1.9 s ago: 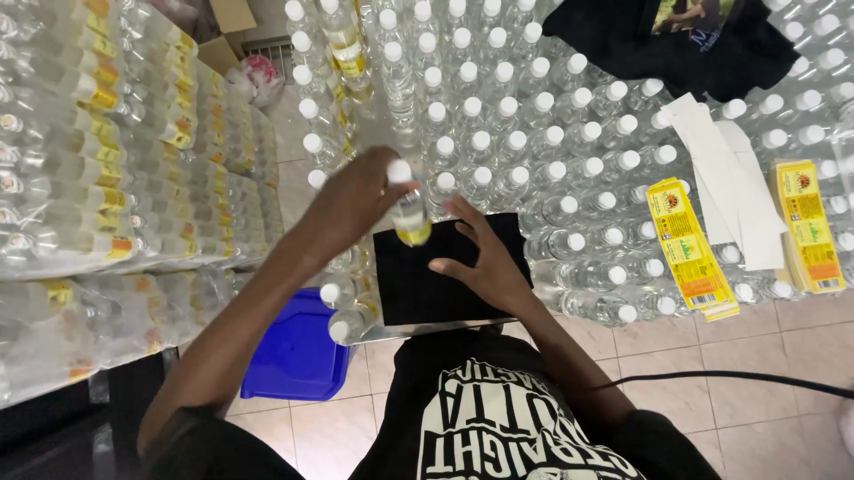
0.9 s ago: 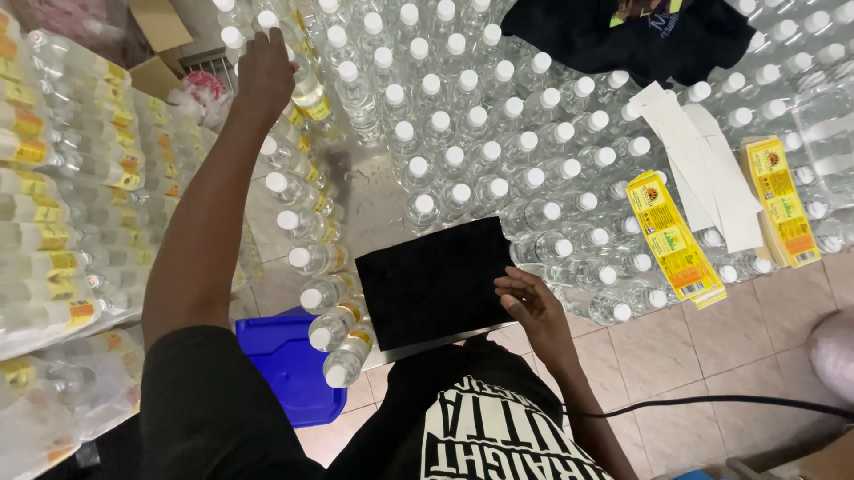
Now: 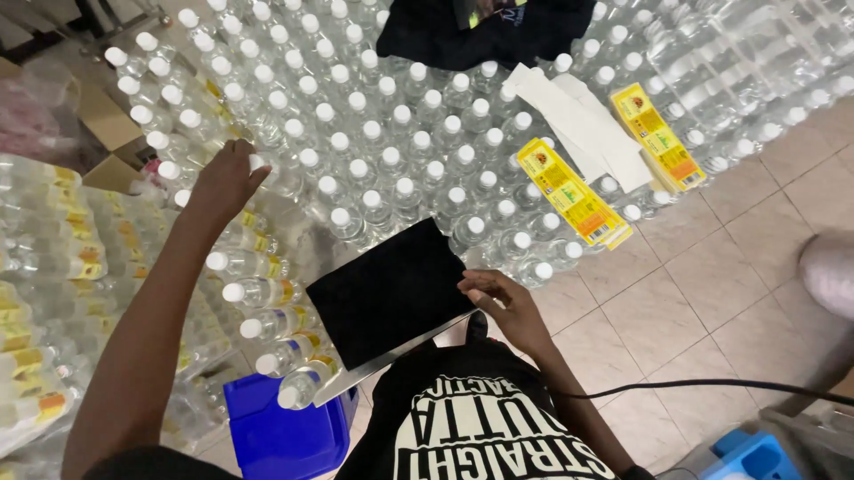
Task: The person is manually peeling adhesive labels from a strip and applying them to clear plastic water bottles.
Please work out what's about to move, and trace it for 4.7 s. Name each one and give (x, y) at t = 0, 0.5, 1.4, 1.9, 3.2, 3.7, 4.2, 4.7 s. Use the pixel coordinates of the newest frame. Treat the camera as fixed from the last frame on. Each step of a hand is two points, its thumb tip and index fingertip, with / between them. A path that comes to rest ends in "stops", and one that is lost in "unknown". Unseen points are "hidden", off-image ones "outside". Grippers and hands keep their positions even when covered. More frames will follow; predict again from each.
clear water bottle with white cap: (283, 180) (341, 284) (382, 293) (405, 299) stops
yellow adhesive label: (568, 193) (568, 193) (569, 193) (575, 196) (490, 336) (491, 331) (495, 325) (447, 331)
white backing paper strip: hidden hidden hidden hidden (495, 348) (495, 340) (498, 332) (437, 331)
left hand: (269, 171)/(247, 157) (307, 244)/(302, 249) (369, 246)/(373, 259) (413, 310)/(406, 296) (456, 326)/(456, 313) (477, 335)/(473, 323) (479, 333)/(480, 316) (409, 319)/(388, 299)
right hand: (469, 294)/(464, 272) (591, 244)/(592, 221) (599, 243)/(595, 240) (606, 240)/(599, 242) (499, 333)/(506, 311) (477, 342)/(478, 318) (500, 318)/(500, 317) (503, 343)/(496, 323)

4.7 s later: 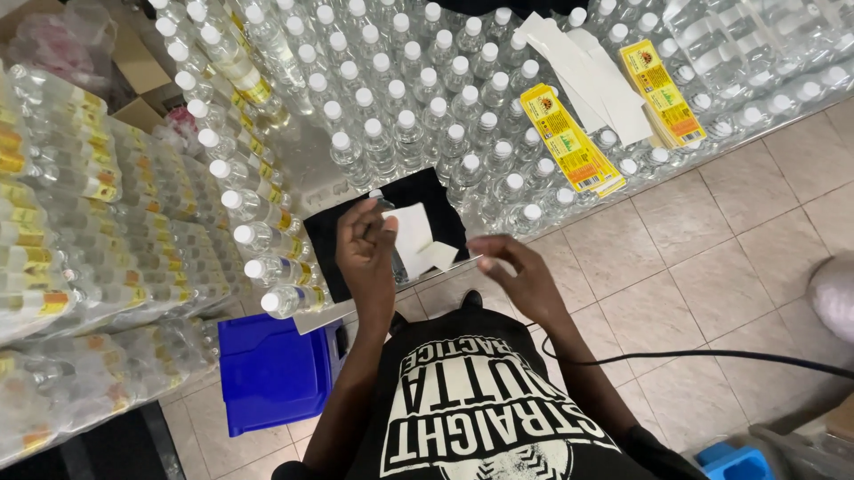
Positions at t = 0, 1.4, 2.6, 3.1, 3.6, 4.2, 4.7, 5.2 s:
yellow adhesive label: (424, 248) (509, 231) (616, 246) (484, 273) (455, 229) (400, 226) (418, 282) (409, 241)
white backing paper strip: (412, 237) (467, 224) hidden hidden hidden hidden hidden hidden
left hand: (387, 221)/(368, 200) (444, 203)/(465, 194) unknown
right hand: (476, 261)/(473, 246) (531, 237)/(522, 225) (647, 236)/(644, 226) (520, 249)/(508, 244) (487, 227)/(478, 217) (412, 267)/(400, 246) (419, 265)/(422, 257) (427, 245)/(428, 234)

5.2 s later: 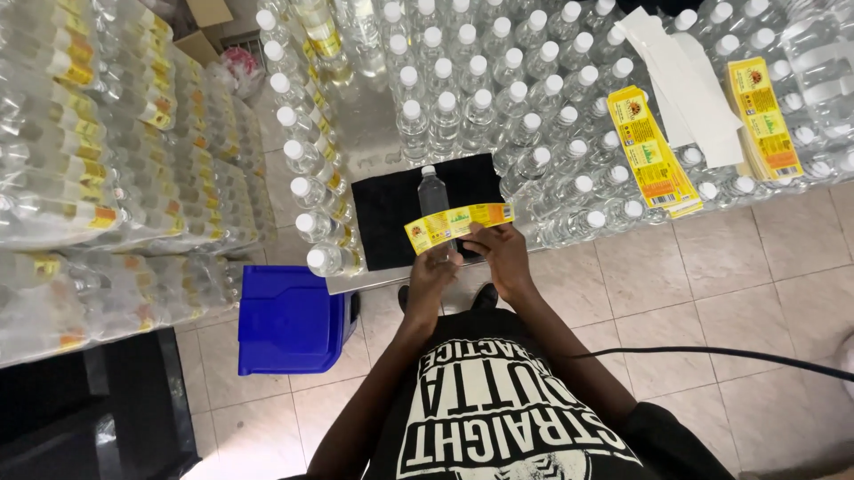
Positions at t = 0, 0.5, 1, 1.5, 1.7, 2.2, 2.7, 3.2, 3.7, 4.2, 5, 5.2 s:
clear water bottle with white cap: (435, 207) (435, 207) (435, 207) (435, 207) (435, 207) (435, 207) (430, 217) (437, 208) (427, 238) (449, 231) (505, 235) (550, 239)
yellow adhesive label: (458, 223) (445, 229) (440, 234) (441, 238) (441, 236) (442, 238) (436, 240) (442, 235) (470, 251) (488, 262) (536, 274) (557, 271)
left hand: (458, 264)/(448, 244) (433, 236)/(426, 241) (430, 241)/(423, 247) (432, 243)/(425, 248) (432, 244)/(424, 250) (430, 246)/(422, 250) (426, 244)/(424, 250) (420, 249)/(422, 251) (397, 215)/(379, 203) (456, 206)/(420, 200) (553, 242)/(501, 163) (612, 264)/(571, 167)
right hand: (475, 230)/(476, 219) (458, 228)/(463, 228) (453, 232)/(459, 234) (454, 235)/(459, 237) (454, 236)/(459, 237) (454, 238)/(459, 237) (437, 245)/(452, 240) (446, 250)/(468, 228) (483, 279)/(490, 215) (466, 280)/(493, 217) (523, 282)/(533, 215) (517, 259)/(550, 214)

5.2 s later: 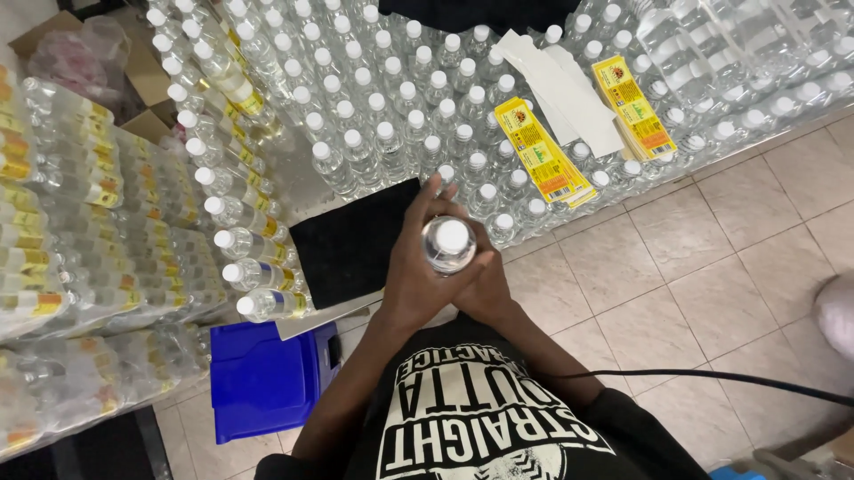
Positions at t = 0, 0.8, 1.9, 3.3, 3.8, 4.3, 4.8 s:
clear water bottle with white cap: (448, 245) (559, 249) (439, 240) (240, 110) (241, 109) (247, 116) (247, 116)
clear water bottle with white cap: hidden hidden (279, 83) (279, 83) (279, 83) (273, 84) (260, 150)
yellow adhesive label: (444, 274) (512, 256) hidden (253, 126) stops
left hand: (491, 258)/(430, 176) (533, 258)/(506, 225) (422, 260)/(408, 207) (233, 97)/(217, 87) (238, 82)/(213, 66) (263, 68)/(255, 50) (225, 101)/(220, 106)
right hand: (427, 269)/(453, 222) (535, 254)/(560, 213) (418, 263)/(429, 211) (396, 212)/(392, 203) (387, 210)/(380, 213) (439, 226)/(407, 203) (458, 235)/(442, 236)

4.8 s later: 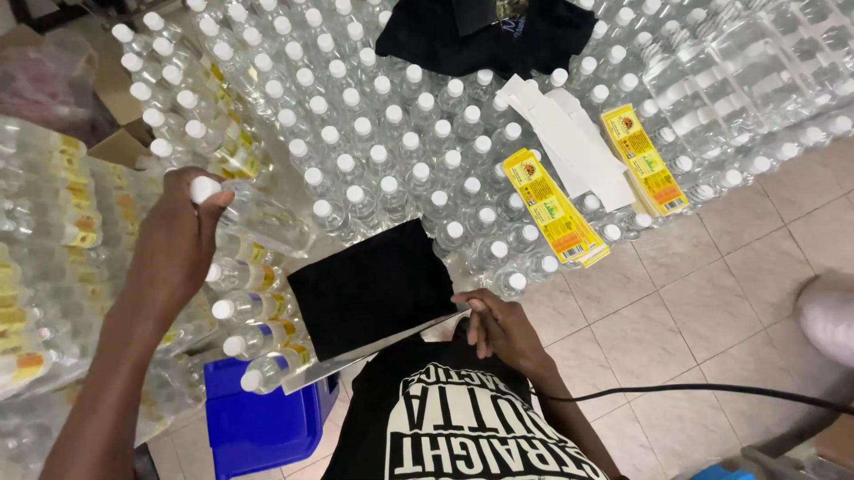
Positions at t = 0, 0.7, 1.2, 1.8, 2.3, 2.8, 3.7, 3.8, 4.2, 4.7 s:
clear water bottle with white cap: (260, 217) (372, 281) (392, 290) (385, 283) stops
yellow adhesive label: (550, 207) (550, 207) (550, 207) (550, 207) (550, 207) (551, 206) (539, 243) (498, 276) (471, 323) (465, 323)
left hand: (227, 189)/(217, 181) (359, 227)/(356, 237) (405, 244)/(404, 240) (569, 364)/(547, 265) (408, 300)/(411, 277) (393, 312)/(403, 293) (450, 336)/(458, 315) (484, 351)/(487, 325) (461, 335)/(457, 304) (442, 330)/(443, 313)
right hand: (475, 302)/(456, 298) (543, 302)/(532, 342) (537, 317)/(512, 288) (595, 313)/(513, 264) (567, 267)/(555, 249) (583, 251)/(572, 247) (584, 279)/(584, 283) (547, 310)/(547, 311) (484, 326)/(492, 288) (454, 336)/(460, 306)

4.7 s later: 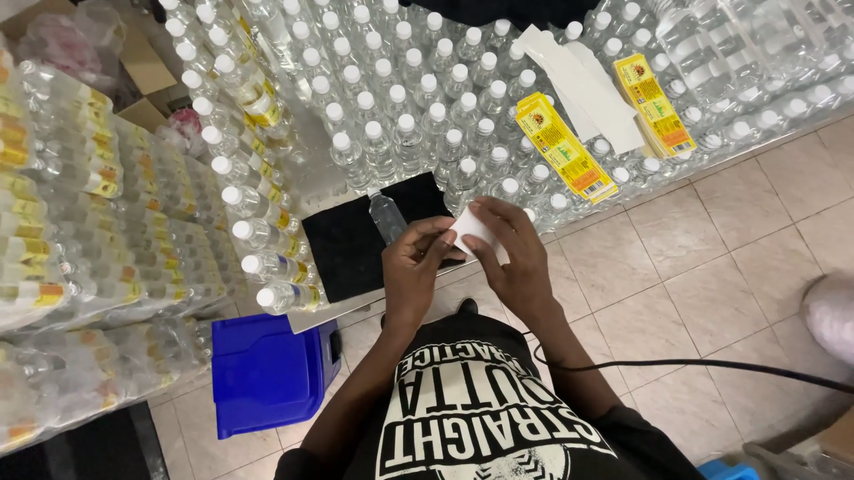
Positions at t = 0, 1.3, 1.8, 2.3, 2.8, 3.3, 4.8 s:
yellow adhesive label: (475, 232) (478, 264) (472, 243) (484, 260) (518, 232) (590, 234) (401, 217)
white backing paper strip: (475, 232) (477, 261) (453, 230) (482, 260) (485, 245) (529, 196) (601, 95)
left hand: (453, 232)/(455, 221) (463, 260)/(465, 246) (426, 225)/(428, 208) (467, 239)/(455, 203) (505, 259)/(507, 222) (515, 156)/(530, 178) (398, 246)/(382, 220)
right hand: (465, 234)/(472, 203) (475, 243)/(466, 234) (488, 259)/(494, 267) (489, 242)/(489, 236) (492, 243)/(494, 237) (626, 252)/(622, 248) (423, 270)/(409, 256)

